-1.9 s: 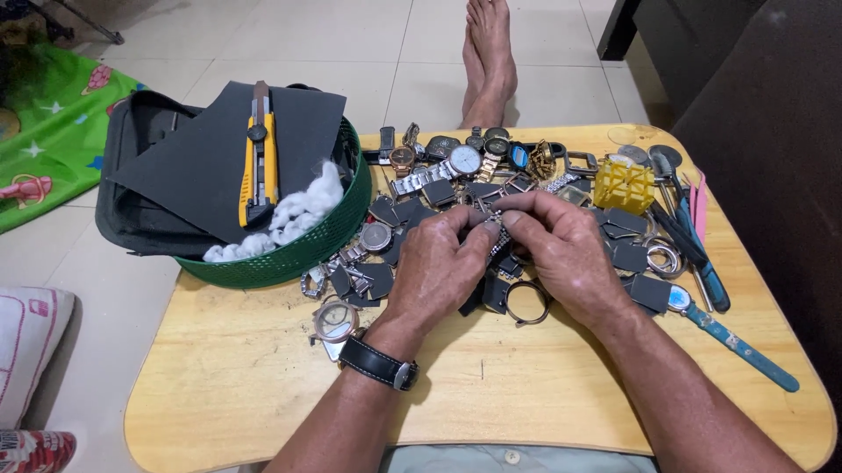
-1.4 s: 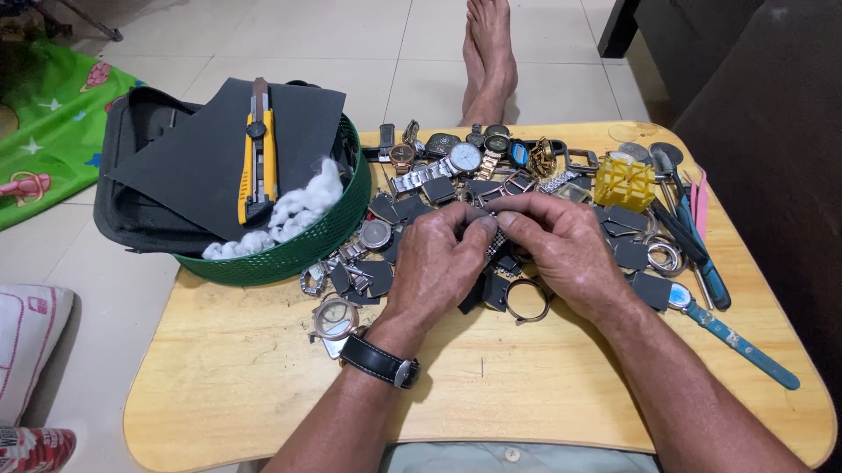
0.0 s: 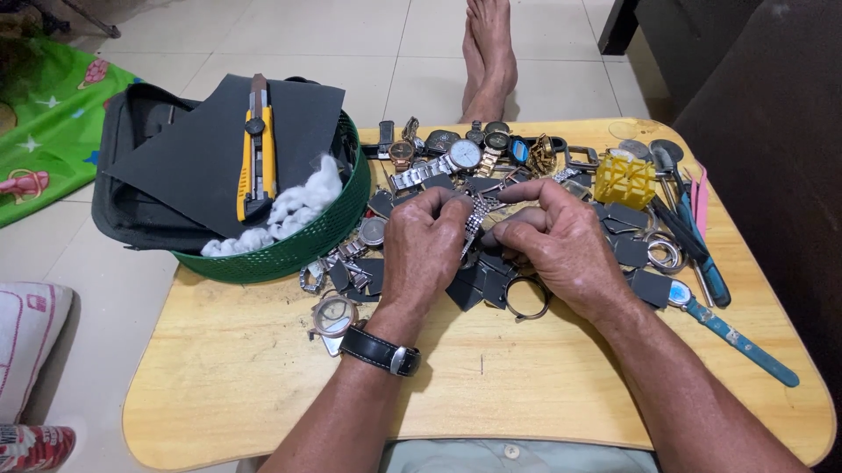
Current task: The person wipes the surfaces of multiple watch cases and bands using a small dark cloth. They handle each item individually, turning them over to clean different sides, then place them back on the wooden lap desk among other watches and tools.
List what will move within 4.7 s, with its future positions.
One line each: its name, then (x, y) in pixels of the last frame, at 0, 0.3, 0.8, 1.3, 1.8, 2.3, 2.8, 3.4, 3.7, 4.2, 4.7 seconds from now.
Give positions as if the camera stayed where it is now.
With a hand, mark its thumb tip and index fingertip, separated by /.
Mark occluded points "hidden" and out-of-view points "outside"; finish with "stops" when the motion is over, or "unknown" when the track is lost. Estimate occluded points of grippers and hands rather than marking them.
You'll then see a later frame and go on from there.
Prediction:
left hand: (458, 204)/(473, 217) (460, 205)/(474, 218) (459, 205)/(472, 219) (462, 208)/(472, 227) (457, 207)/(469, 221) (458, 208)/(470, 221) (459, 209)/(474, 224) (466, 215)/(474, 232) (463, 216)/(483, 206) (488, 241)/(499, 219) (484, 229)/(497, 212)
right hand: (498, 235)/(502, 198) (499, 235)/(499, 199) (499, 234)/(499, 200) (500, 236)/(499, 200) (491, 227)/(500, 200) (497, 230)/(505, 196) (493, 228)/(501, 195) (490, 239)/(488, 210) (493, 230)/(492, 213) (493, 225)/(490, 216) (503, 217)/(510, 205)

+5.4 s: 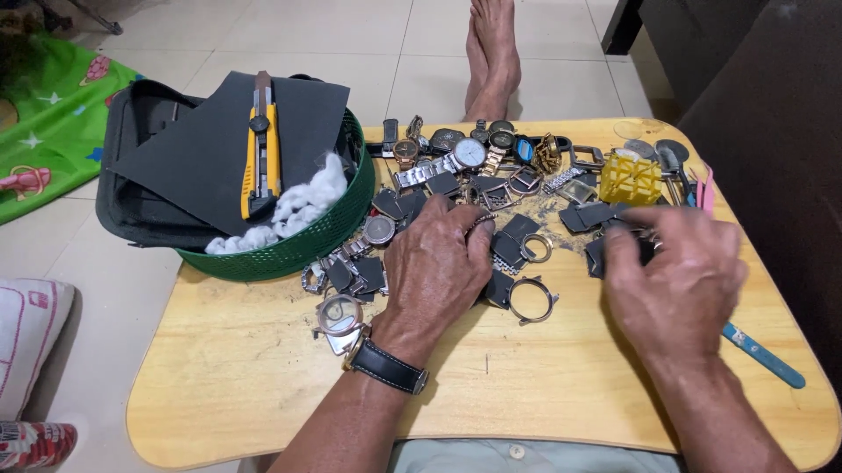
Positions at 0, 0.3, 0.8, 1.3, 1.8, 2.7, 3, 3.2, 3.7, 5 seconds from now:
small metal hammer: (678, 197) (678, 197) (678, 197) (690, 219) (706, 191) (562, 269) (549, 245) stops
yellow plastic watch band holder block: (630, 180) (630, 180) (630, 180) (619, 184) (612, 189) stops
blue-handled tool: hidden hidden hidden (685, 241) (658, 239) stops
right hand: (616, 230)/(630, 223) (712, 204)/(720, 199) (707, 202)/(710, 186) (688, 201)/(704, 198) (724, 159)/(730, 171) (541, 228)/(541, 216) (540, 229)/(540, 220) (542, 227)/(541, 221) (529, 236)/(526, 229) (534, 228)/(528, 224)

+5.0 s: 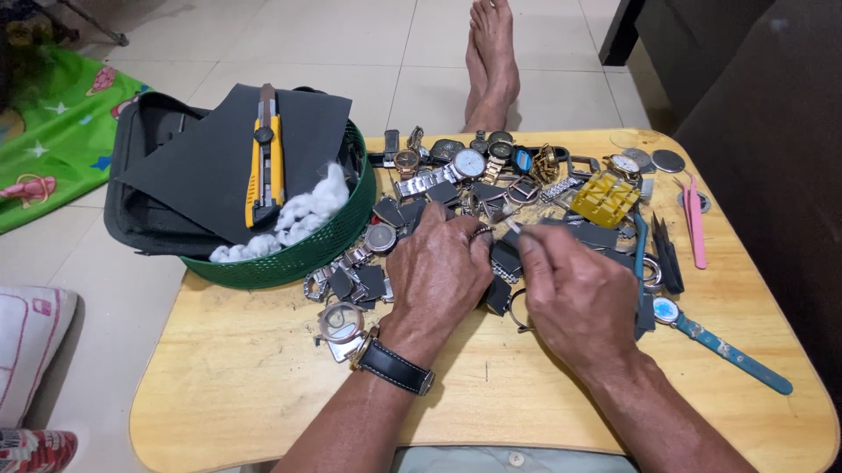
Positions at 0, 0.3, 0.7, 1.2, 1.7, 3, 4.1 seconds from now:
silver watch with metal link band: (482, 233) (481, 231) (480, 234) (475, 218) (476, 224) (469, 230) (462, 229)
small metal hammer: (538, 250) (536, 253) (540, 252) (545, 243) (598, 231) (661, 247) (661, 247)
left hand: (482, 242)/(481, 238) (483, 241)/(482, 236) (480, 243)/(479, 239) (481, 217)/(481, 220) (484, 238)/(472, 203) (477, 242)/(472, 209) (481, 226)/(469, 240)
right hand: (528, 237)/(523, 234) (527, 240)/(523, 234) (528, 242)/(522, 237) (538, 233)/(532, 228) (595, 226)/(594, 212) (535, 299)/(532, 289) (495, 307)/(499, 280)

